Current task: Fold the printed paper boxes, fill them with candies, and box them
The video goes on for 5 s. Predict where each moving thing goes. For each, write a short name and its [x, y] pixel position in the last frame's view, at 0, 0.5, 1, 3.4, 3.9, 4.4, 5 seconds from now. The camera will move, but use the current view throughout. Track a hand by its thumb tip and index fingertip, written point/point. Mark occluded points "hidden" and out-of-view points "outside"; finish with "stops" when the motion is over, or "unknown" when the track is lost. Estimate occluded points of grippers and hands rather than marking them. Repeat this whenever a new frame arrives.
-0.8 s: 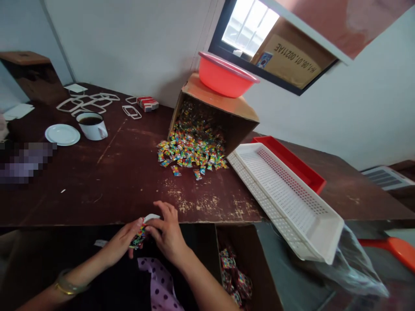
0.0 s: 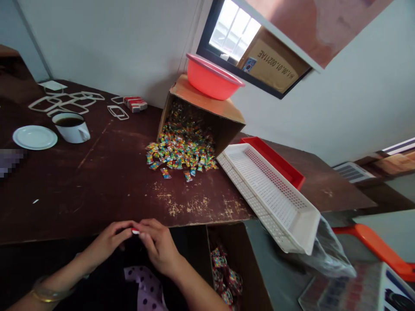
small packet of colorful candies: [135, 232] [135, 244] hidden hidden hidden hidden hidden
bundle of flat red printed paper boxes: [136, 104] [136, 104] [136, 104] [136, 104] [133, 101] [141, 119] [140, 185]
heap of colorful wrapped candies: [182, 152] [182, 152] [182, 152] [190, 162] [191, 158] stops
left hand: [136, 228]/[142, 228] [144, 234]/[153, 232] [133, 159]/[136, 158] [139, 154]/[142, 153] unknown
right hand: [139, 234]/[131, 223] [148, 233]/[141, 223] [187, 207]/[186, 197] [174, 136]/[175, 133] [126, 102]/[136, 94] [133, 122]/[144, 115] [142, 201]/[152, 176]

